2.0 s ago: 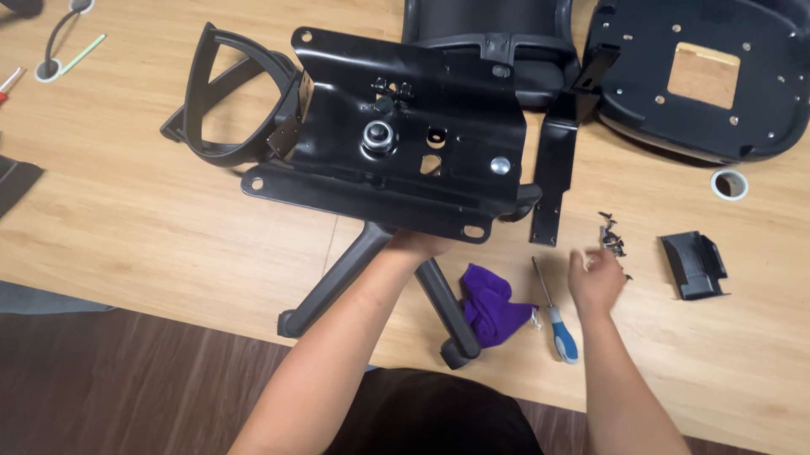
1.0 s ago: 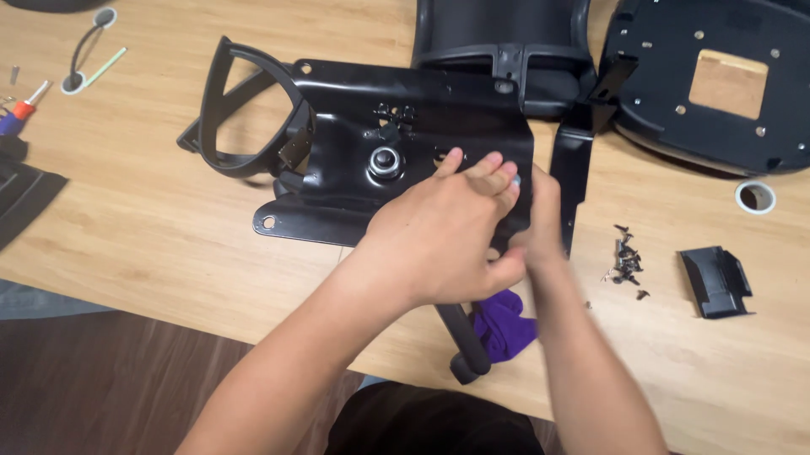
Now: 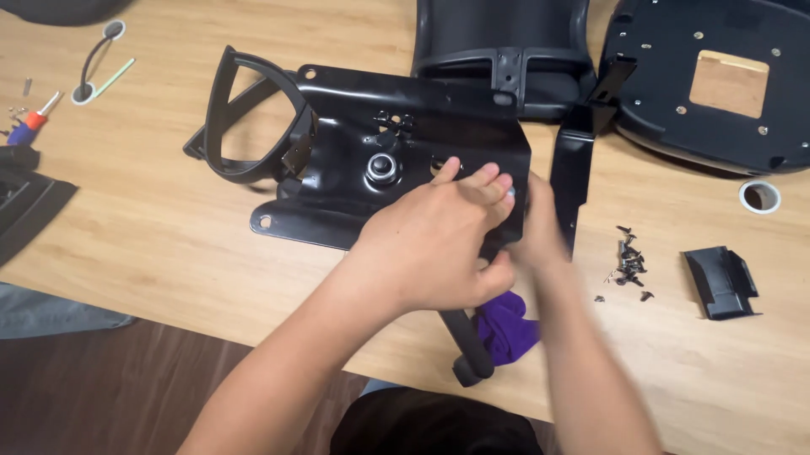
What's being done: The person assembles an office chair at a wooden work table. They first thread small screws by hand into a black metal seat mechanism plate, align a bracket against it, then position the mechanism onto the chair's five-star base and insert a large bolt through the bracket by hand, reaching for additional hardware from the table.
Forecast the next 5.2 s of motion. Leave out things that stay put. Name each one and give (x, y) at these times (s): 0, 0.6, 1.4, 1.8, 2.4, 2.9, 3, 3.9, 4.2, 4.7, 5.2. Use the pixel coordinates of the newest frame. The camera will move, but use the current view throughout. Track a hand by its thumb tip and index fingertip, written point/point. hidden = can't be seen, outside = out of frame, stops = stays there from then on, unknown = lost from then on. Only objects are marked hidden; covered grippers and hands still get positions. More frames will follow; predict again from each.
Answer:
long silver bolt: (510, 193) (514, 187) (521, 202) (514, 196) (514, 198) (510, 218) stops
left hand: (498, 264)/(502, 193) (502, 255)/(500, 189) (497, 269)/(511, 202) (496, 268)/(504, 202) (482, 267)/(505, 201) (485, 325)/(486, 323) (486, 270)/(473, 244) (493, 222)/(504, 244) (466, 225)/(487, 232) stops
right hand: (460, 226)/(453, 191) (472, 212)/(472, 190) (491, 232)/(485, 192) (500, 223)/(507, 172) (475, 237)/(487, 183) (482, 212)/(509, 162) (478, 199)/(515, 163) (527, 230)/(509, 189) (507, 254)/(508, 179) (498, 265)/(496, 187) (499, 249)/(515, 164)

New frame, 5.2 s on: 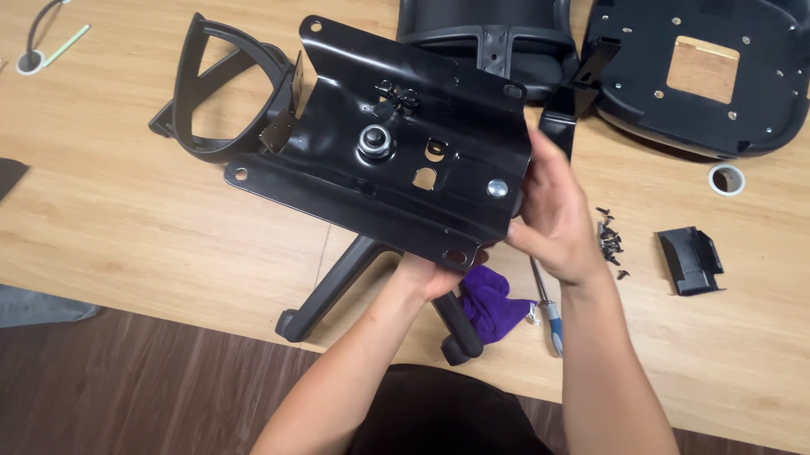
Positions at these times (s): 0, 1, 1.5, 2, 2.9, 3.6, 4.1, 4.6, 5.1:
left hand: (448, 207)/(472, 211) (449, 210)/(469, 214) (463, 221)/(471, 227) (464, 233)/(474, 247) (479, 226)/(490, 241) (427, 191)/(469, 202) (425, 209)/(459, 208) (443, 239)/(456, 221) (411, 202)/(457, 194)
right hand: (483, 225)/(501, 139) (498, 233)/(502, 155) (476, 243)/(484, 171) (492, 227)/(491, 167) (487, 230)/(492, 166) (486, 231)/(487, 176) (508, 216)/(494, 181) (479, 194)/(495, 190) (479, 191)/(496, 183)

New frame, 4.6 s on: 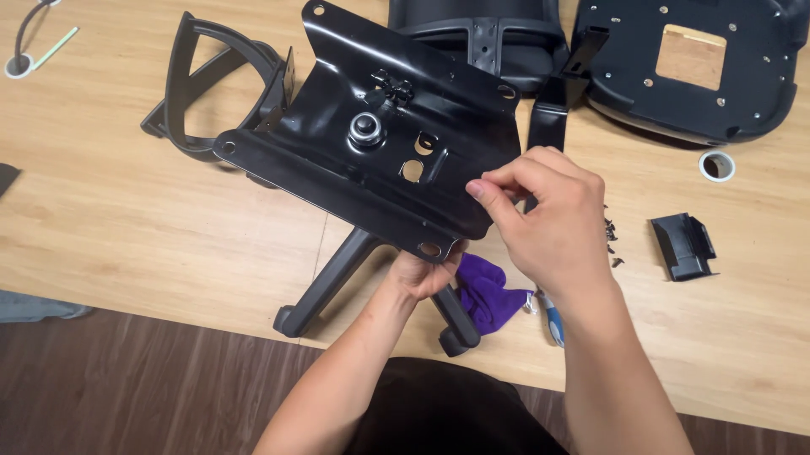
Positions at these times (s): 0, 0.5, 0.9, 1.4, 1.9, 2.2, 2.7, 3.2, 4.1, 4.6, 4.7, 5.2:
left hand: (436, 234)/(449, 215) (403, 196)/(450, 188) (421, 191)/(466, 196) (464, 202)/(478, 224) (436, 200)/(468, 201) (437, 195)/(482, 202) (424, 186)/(472, 184) (436, 200)/(468, 200) (448, 197)/(482, 226) (433, 189)/(480, 198) (425, 189)/(457, 187) (449, 193)/(464, 197)
right hand: (470, 186)/(486, 182) (470, 183)/(486, 174) (481, 185)/(495, 183) (465, 194)/(488, 173) (487, 189)/(483, 167) (507, 195)/(478, 170) (504, 184)/(482, 163) (493, 184)/(483, 165) (491, 183)/(483, 162) (493, 180)/(484, 162) (490, 180)/(484, 162) (463, 193)/(484, 163)

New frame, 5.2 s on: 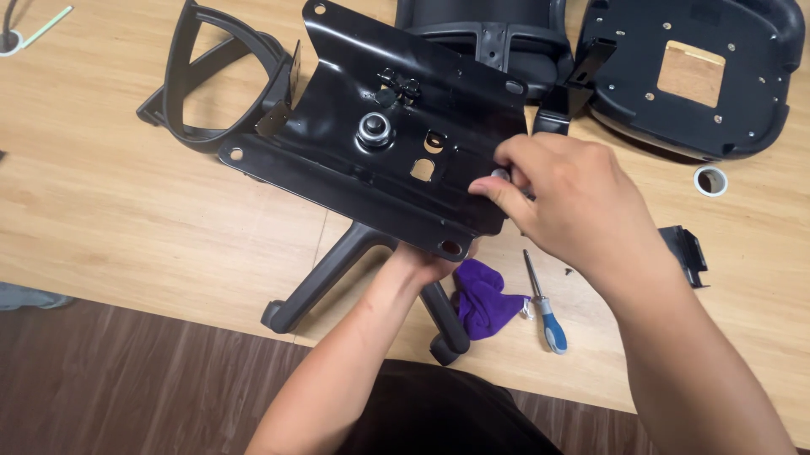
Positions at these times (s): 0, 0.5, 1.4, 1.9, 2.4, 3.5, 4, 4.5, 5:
left hand: (451, 195)/(466, 200) (464, 205)/(464, 215) (458, 200)/(464, 215) (460, 199)/(465, 213) (455, 201)/(462, 215) (461, 199)/(470, 216) (454, 195)/(468, 215) (452, 198)/(458, 217) (453, 201)/(463, 221)
right hand: (474, 193)/(497, 164) (473, 194)/(517, 174) (469, 191)/(515, 171) (475, 189)/(520, 174) (482, 190)/(505, 181) (508, 194)/(485, 184) (499, 195)/(485, 181) (490, 193)/(484, 178) (485, 191)/(488, 174)

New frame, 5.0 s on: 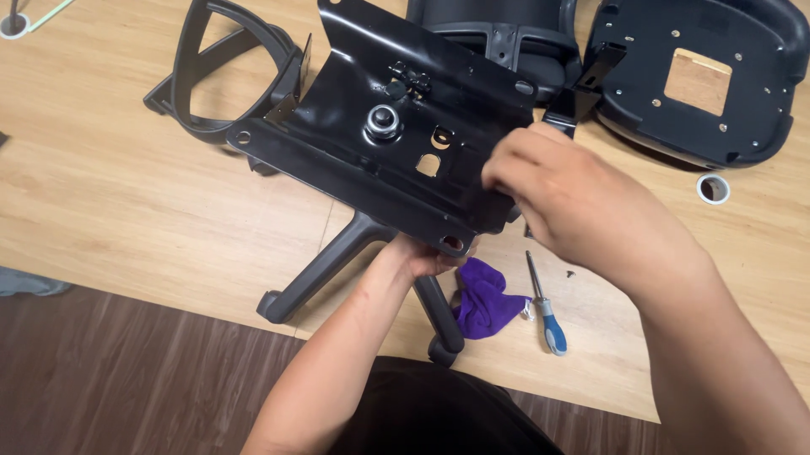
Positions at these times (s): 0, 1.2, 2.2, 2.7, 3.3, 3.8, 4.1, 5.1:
black metal seat mechanism plate: (395, 126) (398, 129) (393, 131) (408, 147) stops
long silver bolt: hidden (505, 185) (623, 141) hidden hidden (621, 367) (629, 337) (657, 347)
black cylindrical tension knob: hidden hidden hidden (490, 256) (608, 302) (616, 312) stops
left hand: (459, 200)/(469, 220) (456, 205)/(473, 222) (448, 226)/(455, 248) (478, 245)/(508, 246) (536, 278)/(535, 284) (520, 256)/(519, 259) (515, 261)/(515, 263) (416, 218)/(426, 214)
right hand: (496, 190)/(498, 173) (489, 209)/(479, 163) (677, 128)/(707, 92) (516, 291)/(521, 239) (582, 310)/(608, 292) (623, 349)/(642, 322) (633, 329)/(642, 309) (534, 239)/(566, 230)

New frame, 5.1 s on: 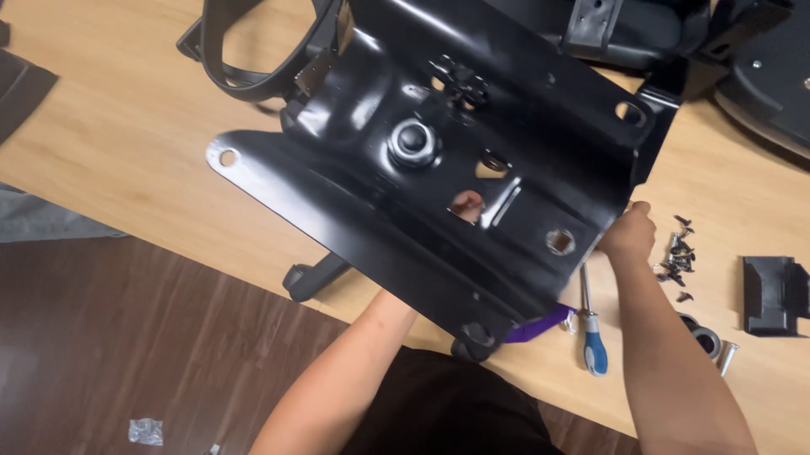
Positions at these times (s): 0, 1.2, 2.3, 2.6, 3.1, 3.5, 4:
black metal seat mechanism plate: (437, 158) (437, 158) (437, 158) (404, 137) (400, 153) (410, 143) (402, 155)
bent black metal bracket: (658, 107) (638, 93) (694, 342) (688, 409) outside outside outside
left hand: (440, 200)/(453, 195) (405, 201)/(421, 198) (566, 251)/(584, 253) (558, 269)/(564, 262) (586, 311)/(601, 303) (553, 323)/(565, 287) (408, 312)/(442, 248)
right hand: (588, 217)/(630, 210) (706, 176)/(726, 186) unknown

